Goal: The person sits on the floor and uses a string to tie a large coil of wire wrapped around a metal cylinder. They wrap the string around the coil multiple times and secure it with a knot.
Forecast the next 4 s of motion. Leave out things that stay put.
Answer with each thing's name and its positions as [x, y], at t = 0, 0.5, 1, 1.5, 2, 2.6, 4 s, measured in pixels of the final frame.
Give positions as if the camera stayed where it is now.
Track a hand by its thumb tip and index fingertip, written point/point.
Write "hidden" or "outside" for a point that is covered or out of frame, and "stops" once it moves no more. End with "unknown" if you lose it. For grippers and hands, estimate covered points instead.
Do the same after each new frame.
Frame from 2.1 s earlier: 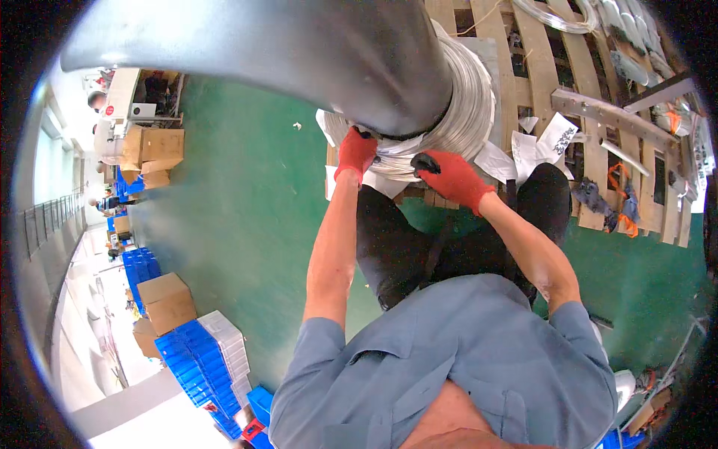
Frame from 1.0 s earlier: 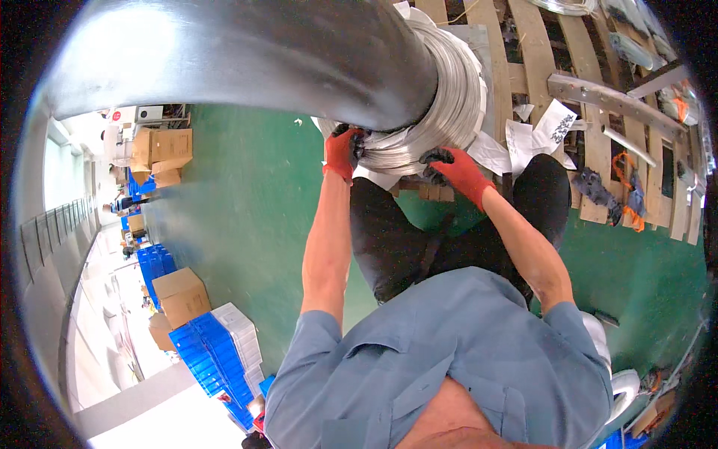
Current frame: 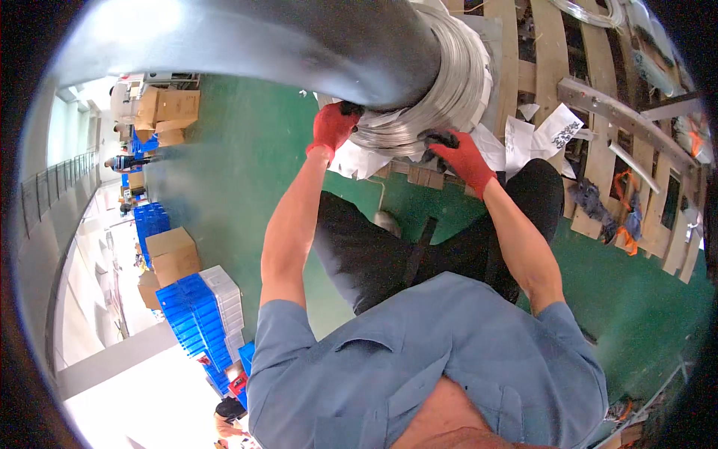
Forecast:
tan string: [381, 196] [361, 189] [353, 187] [347, 195] [373, 97] [347, 187] [349, 199]
crumpled white wrapping: [361, 162] [361, 162] [361, 162] [361, 162] [361, 162] [375, 154] [354, 154]
left hand: [358, 112]/[353, 114] [359, 119]/[360, 113] [356, 116]/[355, 108] [355, 115]/[353, 103] [387, 176]/[345, 136] [370, 148]/[360, 143] [355, 175]/[349, 171]
right hand: [430, 147]/[430, 136] [377, 127]/[370, 104] [370, 117]/[371, 99] [371, 111]/[374, 101] [374, 109]/[383, 95] [370, 111]/[376, 97] [359, 117]/[366, 105]

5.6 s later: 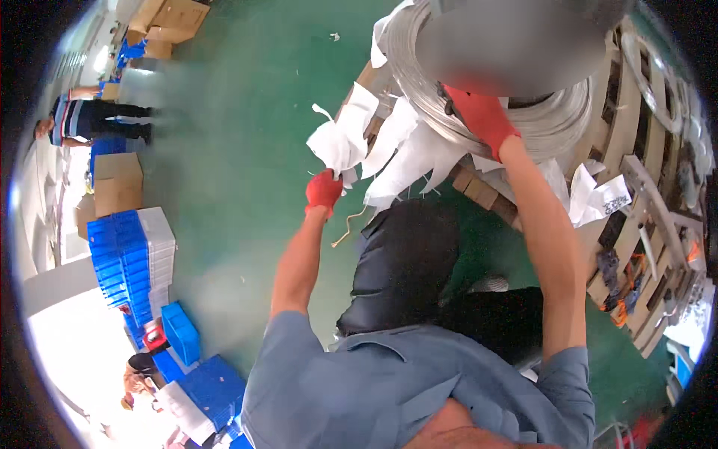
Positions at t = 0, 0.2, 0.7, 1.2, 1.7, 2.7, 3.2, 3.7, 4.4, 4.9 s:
tan string: [350, 221] [348, 211] [461, 72] [375, 194] [400, 137] [416, 128] [409, 149] [418, 146] [386, 125] [427, 64]
white wrapping strip: [390, 137] [390, 137] [391, 114] [350, 161] [266, 200] stops
white wrapping strip: [406, 166] [406, 166] [406, 166] [406, 166] [406, 166] [430, 165] [326, 236] [315, 246] stops
left hand: [339, 172]/[329, 174] [347, 203]/[332, 199] [416, 133]/[389, 121] [338, 186]/[337, 182] [374, 149]/[372, 128] [445, 161]/[443, 159] [323, 236]/[317, 221] [424, 177]/[420, 178] [370, 147]/[369, 148] [367, 108]/[388, 101]
right hand: [447, 80]/[456, 66] [450, 81]/[459, 71] [467, 85]/[473, 71] [479, 89]/[471, 69] [465, 79]/[475, 69] [454, 78]/[458, 72] [445, 72]/[453, 70] [459, 75]/[467, 70] [471, 52]/[480, 43] [431, 21]/[451, 0]

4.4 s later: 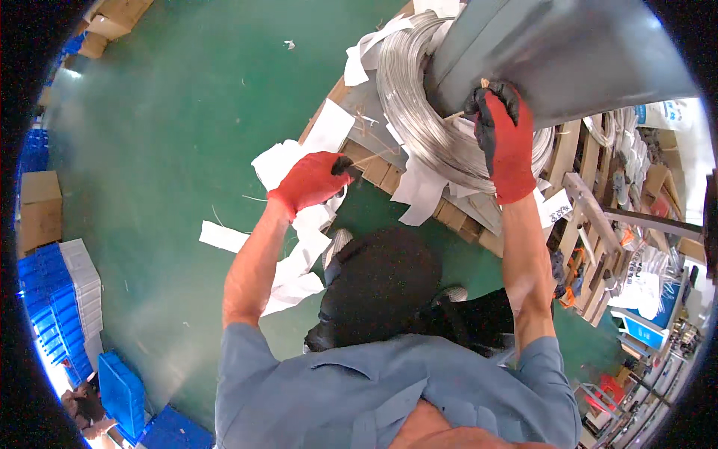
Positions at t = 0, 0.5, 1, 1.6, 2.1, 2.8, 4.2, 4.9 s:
tan string: [378, 155] [463, 108] [422, 130] [395, 124] [419, 117] [417, 109] [414, 116] [446, 121]
left hand: [349, 176]/[345, 176] [380, 139]/[397, 132] [406, 132]/[409, 117] [412, 131]/[424, 118] [431, 107]/[431, 93] [403, 118]/[413, 95] [401, 101]/[408, 114] [413, 132]/[413, 128]
right hand: [485, 97]/[486, 86] [495, 74]/[502, 54] [485, 78]/[485, 56] [440, 141]/[424, 117] [455, 189]/[434, 172] [431, 128]/[442, 113] [419, 135]/[418, 123] [519, 111]/[506, 92]

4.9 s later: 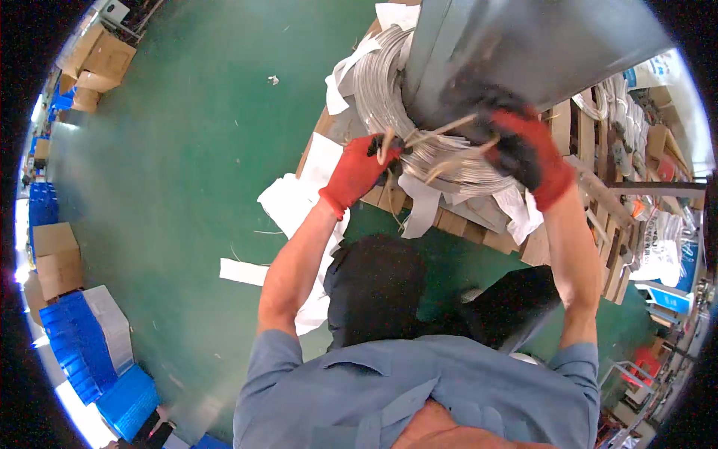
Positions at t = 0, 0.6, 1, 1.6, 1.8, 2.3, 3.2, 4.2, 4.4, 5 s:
tan string: [424, 137] [418, 145] [417, 142] [419, 141] [412, 142] [419, 144] [427, 133] [416, 158] [411, 155] [409, 159]
left hand: [397, 152]/[398, 147] [376, 172]/[372, 166] [387, 169]/[388, 162] [400, 163]/[397, 144] [397, 155]/[393, 131] [395, 146]/[403, 134] [413, 141]/[411, 122] [391, 168]/[394, 153] [379, 160]/[386, 136] [384, 184]/[388, 176]
right hand: [489, 113]/[475, 96] [580, 136]/[567, 124] [596, 160]/[607, 153] [441, 150]/[436, 134] [433, 163]/[432, 141] [446, 162]/[443, 141] [451, 128]/[442, 114] [450, 182]/[452, 168] [443, 190]/[435, 169] [432, 182]/[431, 166]

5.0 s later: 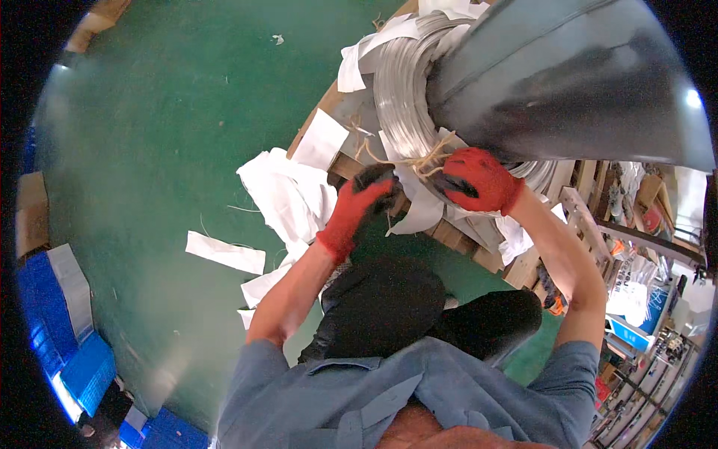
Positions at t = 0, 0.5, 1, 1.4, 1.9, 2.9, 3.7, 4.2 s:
tan string: [423, 163] [425, 164] [443, 157] [455, 157] [447, 167] [408, 114] [420, 148] [414, 139]
left hand: [389, 184]/[392, 174] [400, 169]/[405, 149] [409, 155]/[412, 128] [417, 151]/[424, 137] [423, 151]/[415, 152] [410, 134]/[401, 112] [417, 159]/[404, 102] [407, 159]/[407, 137]
right hand: [446, 196]/[448, 177] [456, 172]/[451, 152] [520, 176]/[512, 168] [541, 167]/[537, 134] [417, 90]/[400, 52] [426, 160]/[435, 124] [434, 157]/[424, 135] [427, 151]/[426, 141]

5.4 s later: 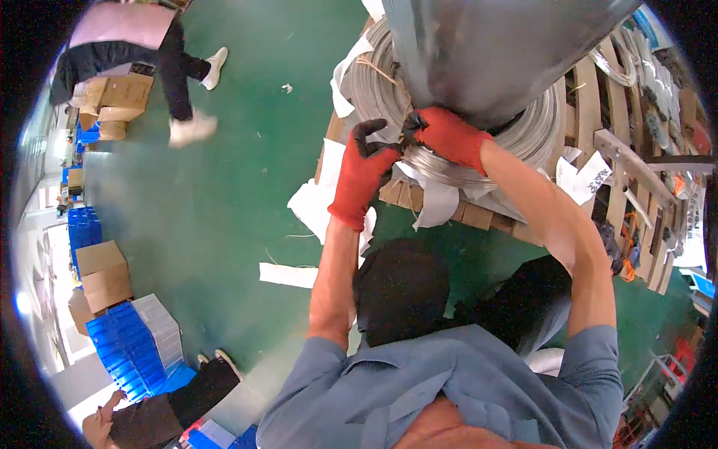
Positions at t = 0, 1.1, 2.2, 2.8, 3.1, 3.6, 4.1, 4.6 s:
white wrapping strip: [438, 203] [438, 203] [438, 203] [423, 213] [388, 197] [400, 209] [410, 220] [410, 220]
left hand: [396, 149]/[386, 130] [370, 155]/[382, 156] [355, 158]/[372, 160] [421, 202]/[420, 201] [375, 229]/[372, 224] [332, 279]/[330, 270] [363, 228]/[358, 216] [306, 256]/[306, 236]
right hand: [414, 134]/[414, 131] [415, 123]/[416, 119] [427, 164]/[417, 141] [503, 231]/[499, 213] [502, 239]/[498, 222] [493, 246]/[489, 230] [507, 257]/[504, 251] [526, 286]/[530, 277]

